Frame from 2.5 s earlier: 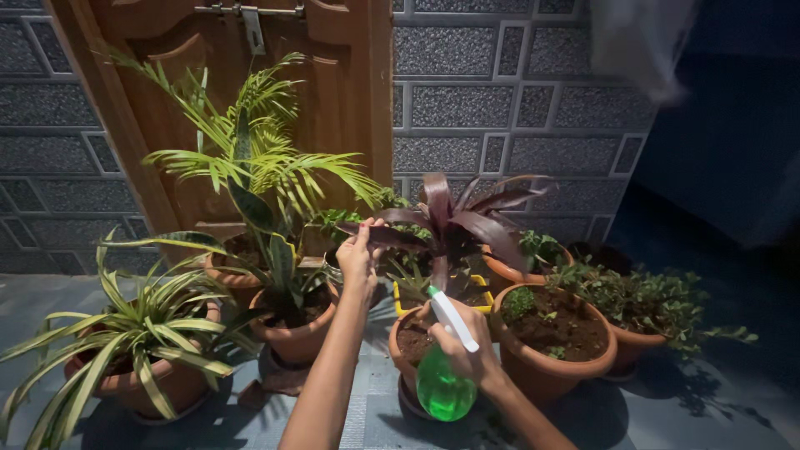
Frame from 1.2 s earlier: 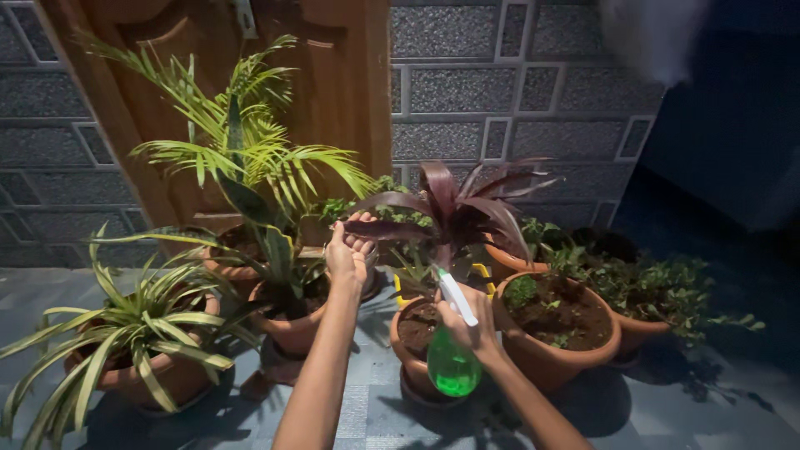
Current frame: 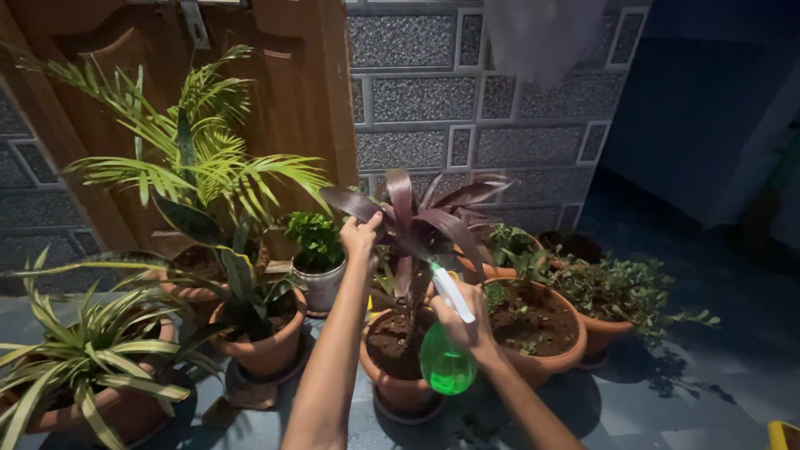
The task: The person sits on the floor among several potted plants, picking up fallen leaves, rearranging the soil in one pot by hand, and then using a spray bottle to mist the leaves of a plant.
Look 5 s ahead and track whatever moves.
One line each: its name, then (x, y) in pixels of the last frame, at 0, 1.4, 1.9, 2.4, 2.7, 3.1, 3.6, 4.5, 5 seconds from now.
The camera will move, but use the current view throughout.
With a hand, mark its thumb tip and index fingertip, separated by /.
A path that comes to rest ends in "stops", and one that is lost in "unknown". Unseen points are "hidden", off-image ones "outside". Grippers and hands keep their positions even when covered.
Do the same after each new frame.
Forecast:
green spray bottle with white trigger: (448, 346) (411, 337) (396, 336) (389, 339) (386, 342) (401, 355) (438, 360) (440, 343) (437, 342)
left hand: (380, 214)/(373, 213) (341, 200)/(337, 203) (315, 196)/(314, 203) (291, 196)/(304, 196) (291, 199)/(301, 196) (297, 202)/(296, 198) (331, 206)/(336, 226) (410, 194)/(402, 184) (408, 181)/(399, 173)
right hand: (436, 299)/(432, 294) (394, 285)/(391, 276) (381, 288)/(372, 277) (372, 289)/(367, 284) (367, 291)/(360, 283) (394, 301)/(385, 293) (434, 308)/(431, 302) (447, 298)/(439, 294) (445, 292)/(434, 284)

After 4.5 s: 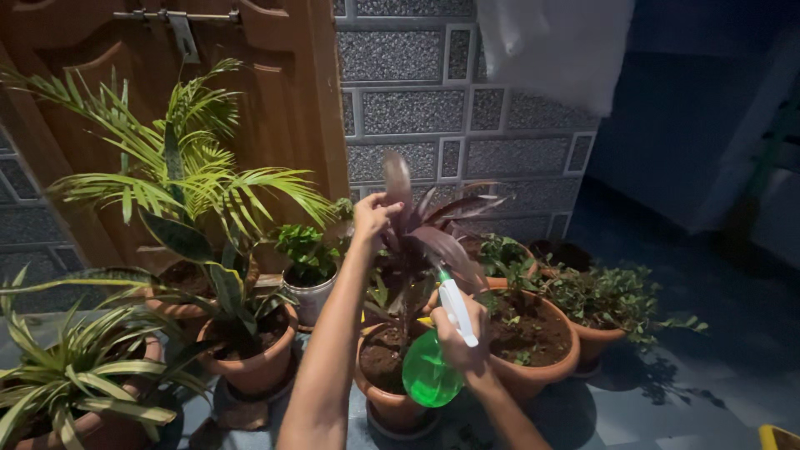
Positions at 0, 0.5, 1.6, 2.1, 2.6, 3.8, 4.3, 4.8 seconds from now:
green spray bottle with white trigger: (434, 357) (430, 356) (426, 340) (424, 299) (428, 326) (451, 359) (449, 362) (436, 352)
left hand: (400, 205)/(392, 196) (398, 192)/(389, 185) (390, 155)/(386, 150) (385, 142)/(384, 137) (378, 135)/(381, 135) (404, 198)/(405, 187) (379, 184)/(393, 190) (371, 184)/(389, 186)
right hand: (439, 311)/(431, 306) (437, 305)/(426, 297) (433, 287)/(422, 276) (426, 235)/(415, 230) (434, 263)/(422, 254) (449, 308)/(439, 298) (442, 307)/(435, 301) (435, 298)/(425, 294)

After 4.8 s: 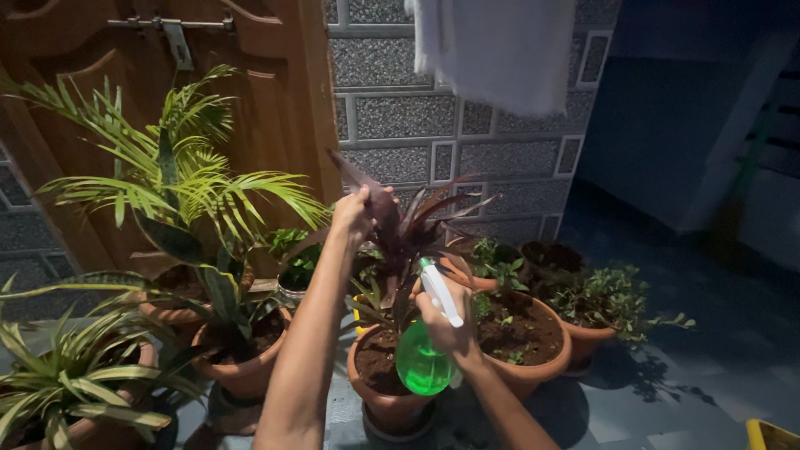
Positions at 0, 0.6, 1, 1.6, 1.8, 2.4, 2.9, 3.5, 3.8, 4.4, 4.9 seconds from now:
green spray bottle with white trigger: (426, 346) (416, 344) (414, 340) (413, 339) (414, 342) (437, 357) (452, 368) (463, 363) (457, 366) (452, 378) (438, 377)
left hand: (363, 186)/(380, 188) (368, 176)/(372, 175) (354, 166)/(366, 176) (345, 160)/(351, 160) (342, 158)/(348, 159) (471, 189)/(464, 154) (452, 273)/(454, 241) (429, 195)/(408, 177) (409, 206)/(405, 197) (356, 207)/(361, 209) (328, 221)/(329, 225)
right hand: (424, 294)/(415, 290) (418, 291)/(410, 287) (416, 289)/(407, 277) (420, 290)/(408, 276) (419, 294)/(411, 288) (442, 309)/(431, 294) (453, 323)/(450, 313) (465, 319)/(456, 307) (454, 322)/(446, 313) (444, 326)/(438, 319) (428, 325)/(425, 320)

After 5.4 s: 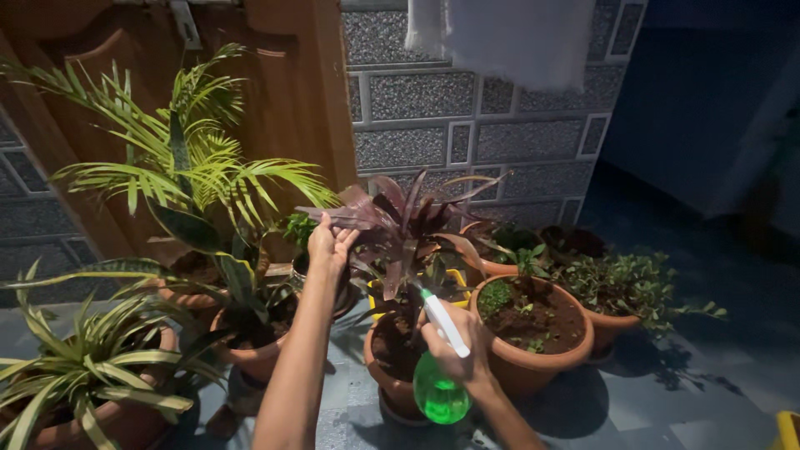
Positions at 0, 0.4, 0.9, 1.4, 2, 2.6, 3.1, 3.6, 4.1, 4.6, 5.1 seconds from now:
green spray bottle with white trigger: (441, 376) (443, 375) (458, 377) (462, 373) (465, 375) (484, 377) (474, 371) (459, 375) (445, 374) (435, 380) (442, 380)
left hand: (324, 214)/(338, 214) (321, 213)/(336, 212) (321, 215)/(336, 213) (323, 212)/(337, 213) (365, 197)/(379, 199) (433, 194)/(404, 177) (363, 200)/(353, 202) (349, 202)/(354, 205) (337, 202)/(347, 199) (327, 207)/(332, 200) (322, 212)/(329, 203)
right hand: (429, 325)/(424, 321) (434, 328)/(426, 316) (452, 323)/(450, 316) (460, 319)/(458, 318) (463, 321)/(461, 320) (477, 326)/(474, 320) (462, 317)/(461, 308) (446, 320)/(445, 314) (432, 321)/(427, 314) (419, 331)/(416, 325) (434, 327)/(429, 321)

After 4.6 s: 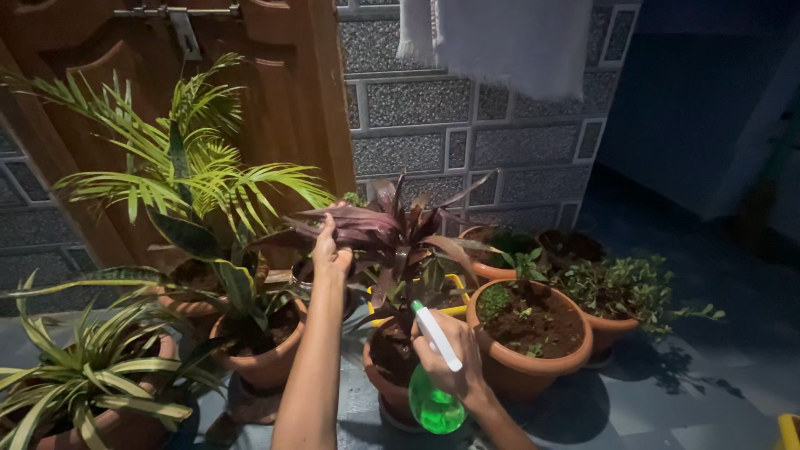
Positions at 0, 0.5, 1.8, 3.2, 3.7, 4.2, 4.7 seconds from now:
green spray bottle with white trigger: (436, 387) (444, 387) (474, 403) (486, 404) (504, 412) (488, 420) (475, 408)
purple-leaved plant in terracotta pot: (411, 301) (411, 301) (411, 301) (411, 307) (414, 313) (402, 314) (405, 311)
left hand: (328, 213)/(333, 206) (323, 218)/(330, 209) (318, 224)/(325, 216) (367, 364)/(358, 384) (382, 380)/(377, 381) (376, 366)/(376, 356) (408, 315)/(398, 308)
right hand: (420, 338)/(417, 332) (435, 333)/(430, 327) (459, 349)/(456, 345) (486, 362)/(481, 348) (500, 373)/(494, 359) (481, 384)/(474, 368) (474, 372)/(464, 356)

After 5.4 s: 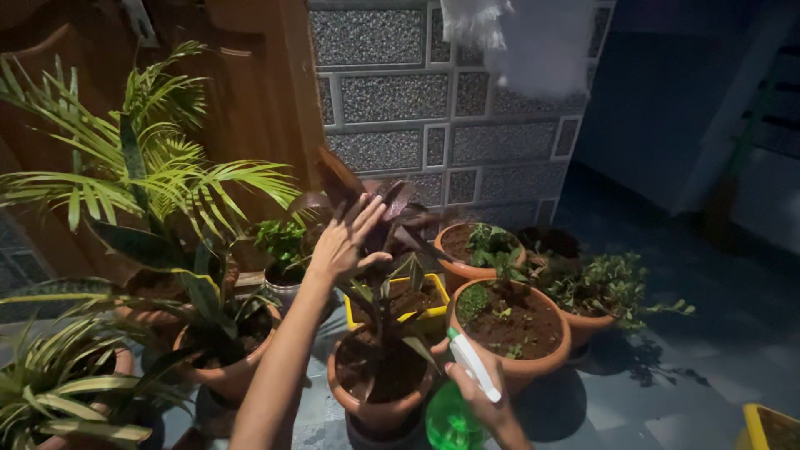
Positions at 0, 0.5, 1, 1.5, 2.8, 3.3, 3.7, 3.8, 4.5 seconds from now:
green spray bottle with white trigger: (455, 410) (446, 406) (427, 397) (416, 368) (386, 349) (384, 349) (408, 365) (414, 371) (433, 387)
left hand: (391, 256)/(381, 202) (377, 260)/(344, 191) (370, 251)/(326, 191) (365, 249)/(328, 196) (362, 251)/(336, 208) stops
right hand: (451, 368)/(442, 353) (444, 350)/(437, 343) (417, 339)/(411, 330) (401, 311)/(395, 303) (369, 291)/(365, 285) (367, 291)/(362, 285) (397, 306)/(393, 301) (405, 312)/(401, 307) (425, 331)/(420, 324)

